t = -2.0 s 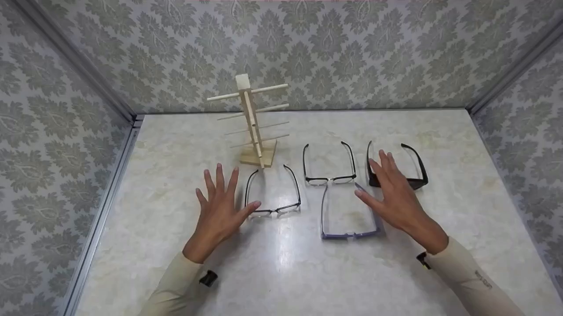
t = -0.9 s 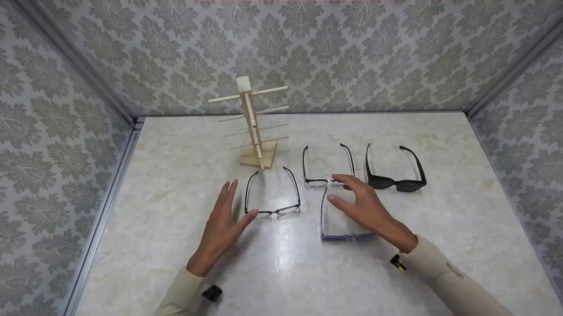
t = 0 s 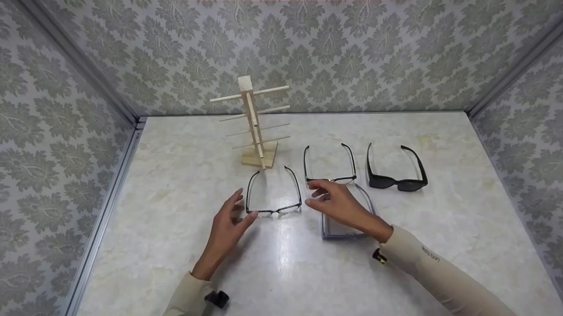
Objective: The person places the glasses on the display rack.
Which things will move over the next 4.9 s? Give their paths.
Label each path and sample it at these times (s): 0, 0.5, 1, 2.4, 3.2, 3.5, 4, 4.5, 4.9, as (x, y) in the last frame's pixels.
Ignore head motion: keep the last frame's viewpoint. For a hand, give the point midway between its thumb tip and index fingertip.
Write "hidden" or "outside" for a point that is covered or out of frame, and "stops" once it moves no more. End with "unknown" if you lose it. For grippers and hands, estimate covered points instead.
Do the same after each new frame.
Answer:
thin dark-framed eyeglasses: (275, 211) (275, 211) (275, 211) (265, 181) (263, 165) stops
left hand: (245, 198) (250, 201) (250, 205) (237, 175) (235, 158) (235, 157) (234, 157) (234, 179) (252, 191)
right hand: (302, 191) (294, 194) (291, 196) (280, 164) (278, 149) (278, 149) (279, 147) (302, 153) (323, 162)

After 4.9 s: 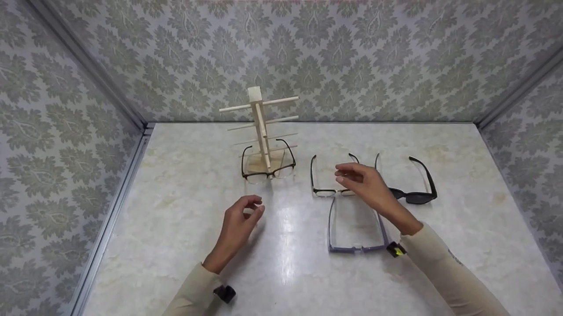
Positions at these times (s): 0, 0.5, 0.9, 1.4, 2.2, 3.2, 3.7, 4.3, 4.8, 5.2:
purple-framed sunglasses: (358, 249) (358, 249) (358, 249) (358, 249) (358, 249) (358, 250) (357, 250) (350, 245) (339, 239) (328, 234)
left hand: (258, 200) (274, 203) (283, 205) (298, 214) (316, 225) (330, 238) (329, 240) (319, 235) (309, 229) (299, 224)
right hand: (331, 172) (349, 186) (366, 194) (374, 209) (377, 225) (375, 231) (375, 231) (368, 225) (357, 220) (346, 216)

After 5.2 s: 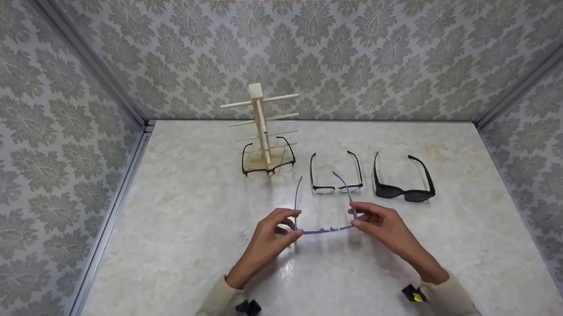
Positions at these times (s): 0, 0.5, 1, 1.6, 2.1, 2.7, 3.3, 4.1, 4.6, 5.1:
purple-framed sunglasses: (327, 230) (315, 222) (302, 213) (291, 207) (285, 197) (281, 182) (275, 170) (267, 158) stops
left hand: (298, 220) (284, 214) (268, 203) (257, 197) (250, 187) (246, 172) (240, 158) (234, 147) stops
right hand: (345, 212) (333, 203) (322, 190) (312, 184) (305, 176) (302, 162) (296, 150) (287, 140) stops

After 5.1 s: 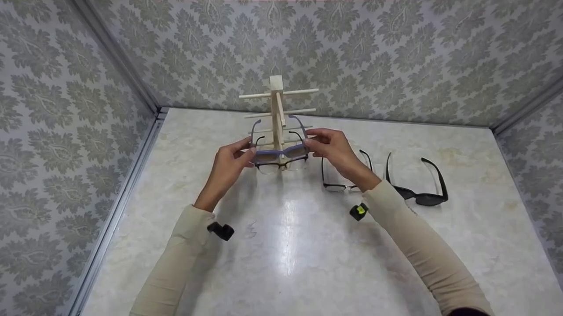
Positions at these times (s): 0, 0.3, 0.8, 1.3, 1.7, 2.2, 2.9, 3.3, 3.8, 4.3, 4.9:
left hand: (250, 141) (249, 141) (241, 137) (245, 154) (263, 168) (290, 181) (310, 181) (315, 179) stops
right hand: (300, 135) (300, 136) (311, 134) (330, 152) (342, 163) (358, 175) (362, 178) (359, 178) (361, 179) (358, 181) (363, 179)

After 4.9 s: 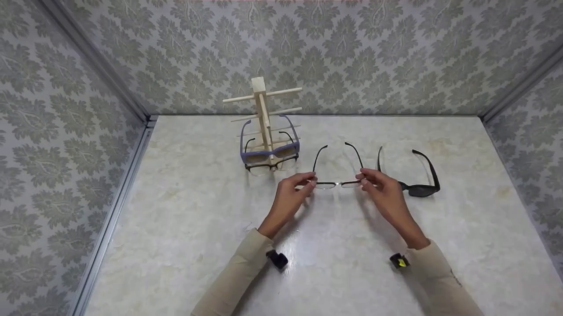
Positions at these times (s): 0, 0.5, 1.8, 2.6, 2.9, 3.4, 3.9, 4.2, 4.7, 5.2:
black half-rim eyeglasses: (338, 183) (341, 180) (320, 177) (295, 168) (285, 160) (275, 149) (270, 138) stops
left hand: (311, 176) (312, 171) (287, 168) (259, 161) (250, 155) (241, 143) (236, 133) (236, 133) (235, 133) (241, 159)
right hand: (355, 174) (360, 171) (344, 163) (318, 151) (309, 144) (298, 134) (291, 124) (291, 123) (292, 124) (316, 137)

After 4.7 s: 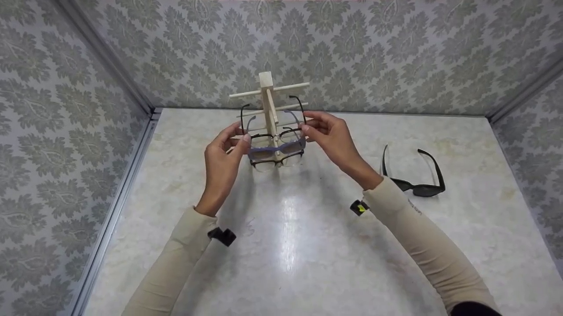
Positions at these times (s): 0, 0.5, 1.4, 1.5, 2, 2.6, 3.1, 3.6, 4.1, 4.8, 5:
black sunglasses: (413, 187) (413, 187) (413, 187) (413, 187) (413, 187) (413, 187) (413, 187) (413, 187) (413, 186) (405, 186) (399, 184)
left hand: (241, 128) (246, 154) (292, 178) (298, 178) (316, 181) (336, 182) (352, 180) (369, 180) (382, 179) (378, 177) (371, 173)
right hand: (298, 120) (323, 133) (369, 162) (377, 165) (402, 176) (426, 177) (438, 178) (435, 181) (432, 179) (426, 179) (419, 177)

